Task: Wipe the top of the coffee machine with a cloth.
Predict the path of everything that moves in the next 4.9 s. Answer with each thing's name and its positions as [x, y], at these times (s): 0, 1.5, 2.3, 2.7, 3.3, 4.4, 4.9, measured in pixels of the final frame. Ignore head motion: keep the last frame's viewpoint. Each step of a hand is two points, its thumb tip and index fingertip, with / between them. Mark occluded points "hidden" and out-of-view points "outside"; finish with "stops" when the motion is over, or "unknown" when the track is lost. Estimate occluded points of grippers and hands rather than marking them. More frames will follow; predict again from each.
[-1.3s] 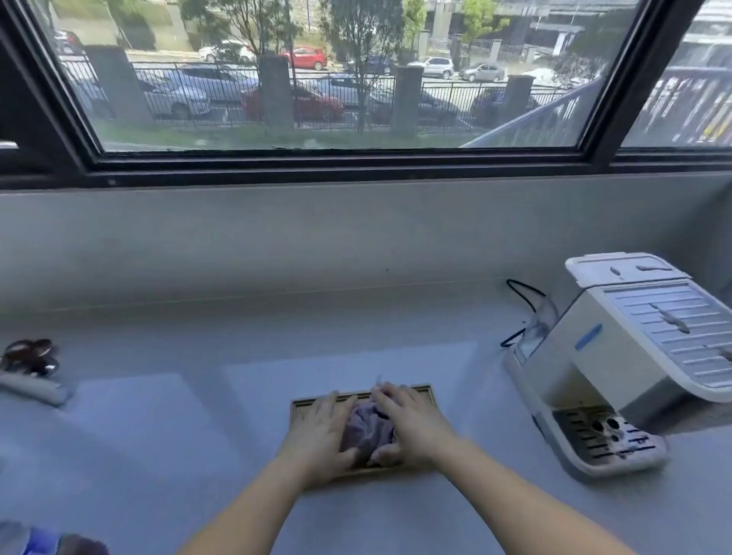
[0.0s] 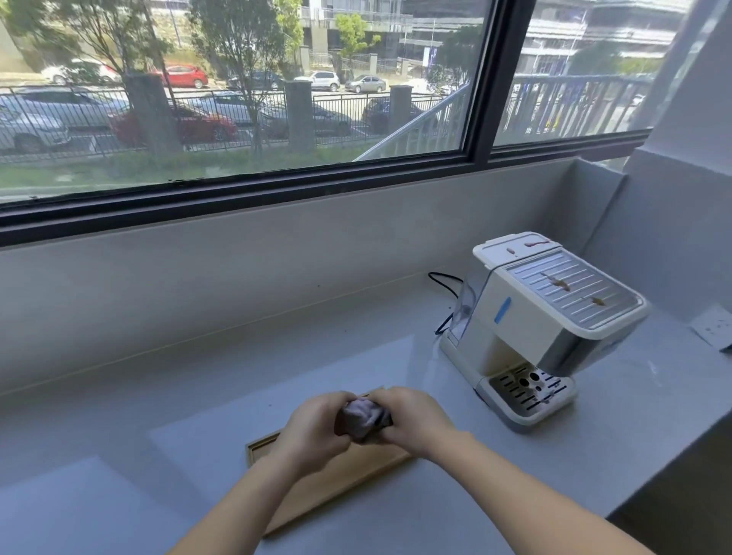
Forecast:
gray-purple cloth: [363, 419] [629, 279] [605, 283] [602, 275] [587, 273] [565, 278] [590, 262]
left hand: [344, 437]/[358, 409] [614, 300]/[625, 269] [586, 317]/[575, 299] [585, 314]/[575, 313] [577, 315]/[573, 313] stops
right hand: [362, 434]/[371, 407] [637, 293]/[630, 263] [610, 289]/[604, 280] [596, 283]/[598, 280] [591, 282]/[584, 277] [562, 285]/[559, 273] [594, 259]/[601, 269]

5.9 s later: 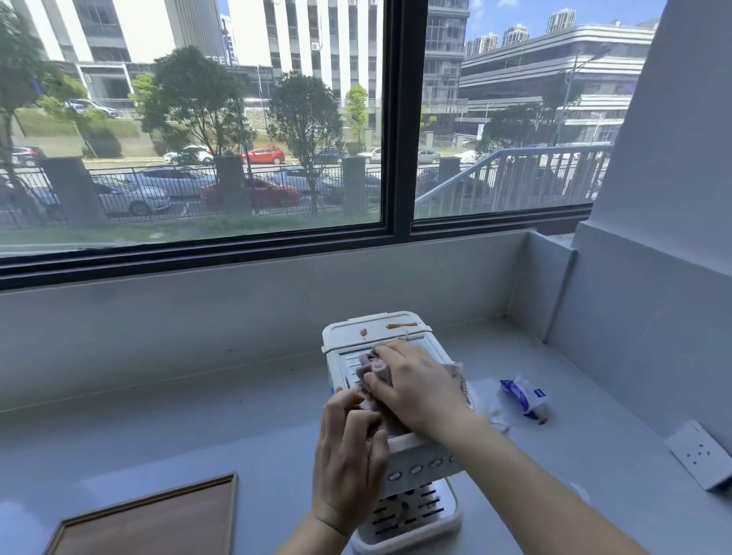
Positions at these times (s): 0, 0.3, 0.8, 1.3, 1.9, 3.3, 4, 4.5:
gray-purple cloth: [377, 372] [365, 374] [395, 371] [393, 364] [373, 324] [410, 329] [425, 323] [421, 318]
left hand: [375, 428]/[375, 422] [374, 425]/[369, 421] [417, 380]/[406, 351] [392, 372]/[392, 353] [364, 331]/[359, 332] [400, 328]/[420, 317] [423, 316]/[430, 318] [423, 311]/[427, 314]
right hand: [369, 370]/[377, 355] [353, 388]/[359, 351] [413, 380]/[410, 344] [388, 390]/[413, 341] [386, 391]/[416, 337] [388, 389]/[407, 342] [390, 386]/[408, 344] [392, 387]/[406, 349]

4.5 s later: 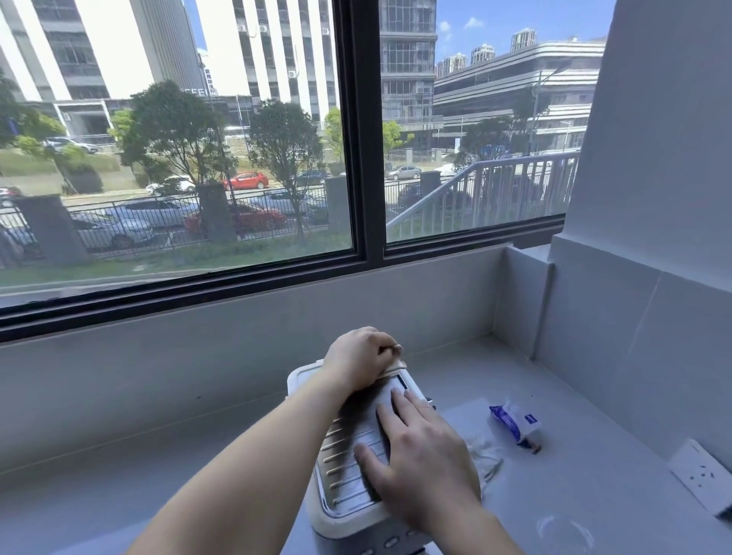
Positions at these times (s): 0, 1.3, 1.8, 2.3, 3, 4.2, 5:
gray-purple cloth: [393, 354] [347, 437] [343, 438] [381, 464] [440, 488] [460, 442] [472, 536]
left hand: [394, 347]/[400, 348] [331, 445]/[350, 425] [335, 454]/[349, 443] [373, 485]/[379, 480] [357, 443]/[349, 410] [363, 452]/[354, 420] [360, 453]/[354, 420]
right hand: [357, 445]/[375, 394] [391, 433]/[380, 413] [384, 426]/[380, 407] [391, 413]/[380, 400] [423, 478]/[414, 451] [467, 436]/[473, 465] [457, 530]/[461, 534]

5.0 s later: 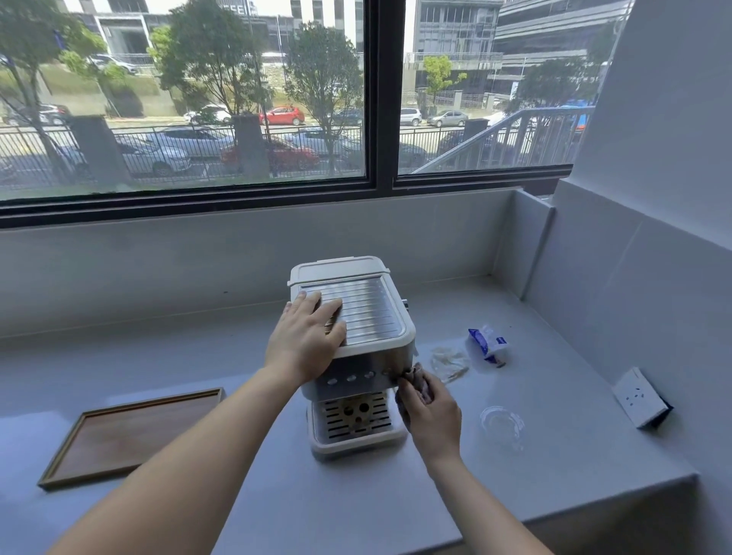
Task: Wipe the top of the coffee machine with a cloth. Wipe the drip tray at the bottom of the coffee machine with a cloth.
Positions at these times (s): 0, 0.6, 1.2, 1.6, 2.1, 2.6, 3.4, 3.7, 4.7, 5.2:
gray-purple cloth: [414, 388] [413, 421] [410, 428] [391, 417] [381, 403] [370, 418] [358, 415] [347, 417] [341, 423] [333, 432]
left hand: [338, 319]/[338, 299] [308, 419]/[286, 391] [335, 450]/[303, 421] stops
right hand: [404, 382]/[407, 386] [402, 421]/[408, 425] [399, 432]/[401, 417] [383, 423]/[383, 416] [379, 395]/[388, 411] [367, 425]/[374, 425] [359, 417]/[359, 414] [345, 423]/[345, 418] [338, 430]/[335, 417] [334, 429]/[338, 434]

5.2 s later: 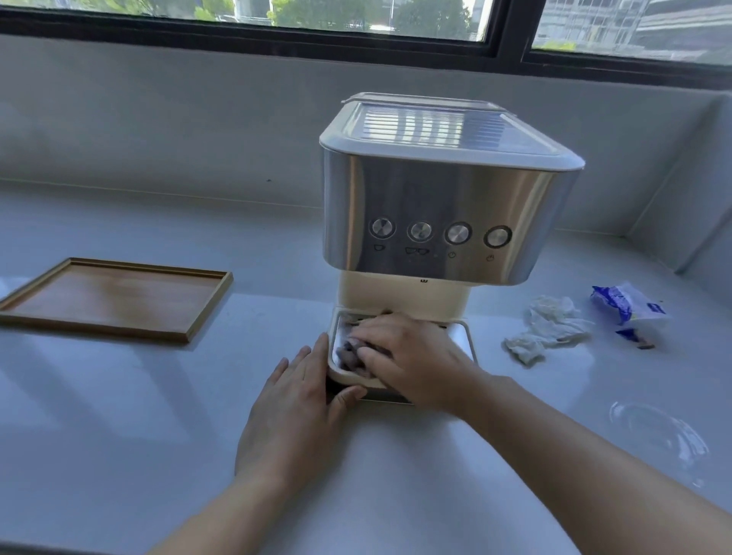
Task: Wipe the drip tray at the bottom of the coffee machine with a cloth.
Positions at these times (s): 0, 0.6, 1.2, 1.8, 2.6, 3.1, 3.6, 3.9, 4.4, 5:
gray-purple cloth: [359, 354] [398, 337] [364, 319] [398, 328] [466, 340] [344, 329] [444, 331] [457, 364] [321, 345] [359, 344]
left hand: [356, 378]/[325, 325] [355, 381]/[323, 324] [355, 377]/[323, 322] [355, 378]/[323, 322] [354, 380]/[322, 328] [350, 379]/[343, 344] [353, 378]/[332, 343] [353, 379]/[330, 340] [340, 398]/[328, 328] [387, 352]/[379, 343]
right hand: [361, 348]/[366, 359] [388, 352]/[401, 317] [376, 327]/[380, 335] [410, 333]/[412, 345] [475, 340]/[482, 356] [347, 354]/[340, 329] [441, 335]/[431, 318] [448, 391]/[451, 345] [317, 340]/[317, 320] [426, 378]/[431, 350]

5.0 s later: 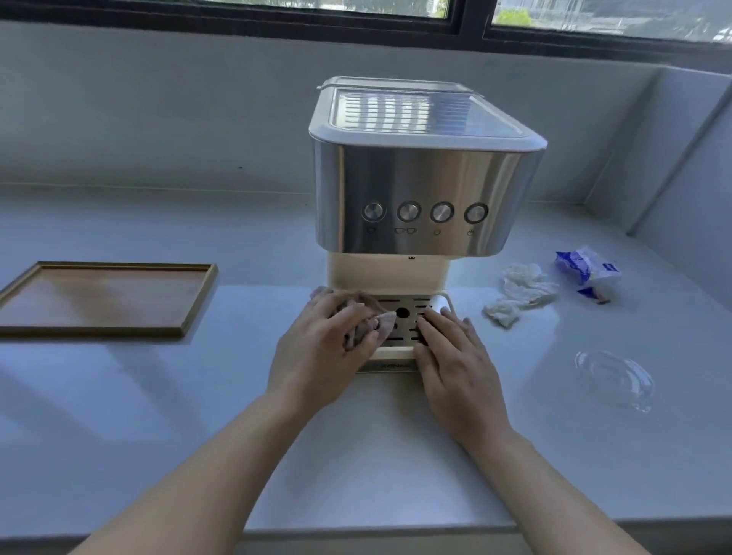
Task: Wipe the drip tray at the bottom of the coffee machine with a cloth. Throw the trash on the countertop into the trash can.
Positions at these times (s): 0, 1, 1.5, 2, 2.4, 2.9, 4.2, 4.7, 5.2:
gray-purple cloth: [357, 322] [421, 426] [253, 447] [126, 406] [103, 408] [110, 424] [83, 418] stops
left hand: [384, 326]/[375, 319] [444, 460]/[416, 387] [219, 475]/[229, 424] [29, 419]/[78, 351] [7, 425]/[54, 368] [14, 447]/[65, 393] [150, 438]/[190, 342] [477, 511]/[466, 407] [604, 438]/[581, 384]
right hand: [419, 347]/[421, 322] [440, 406]/[426, 370] [242, 469]/[236, 426] [86, 400]/[79, 369] [70, 393]/[79, 385] [88, 422]/[91, 399] [200, 441]/[241, 357] [555, 504]/[554, 413] [721, 466]/[693, 404]

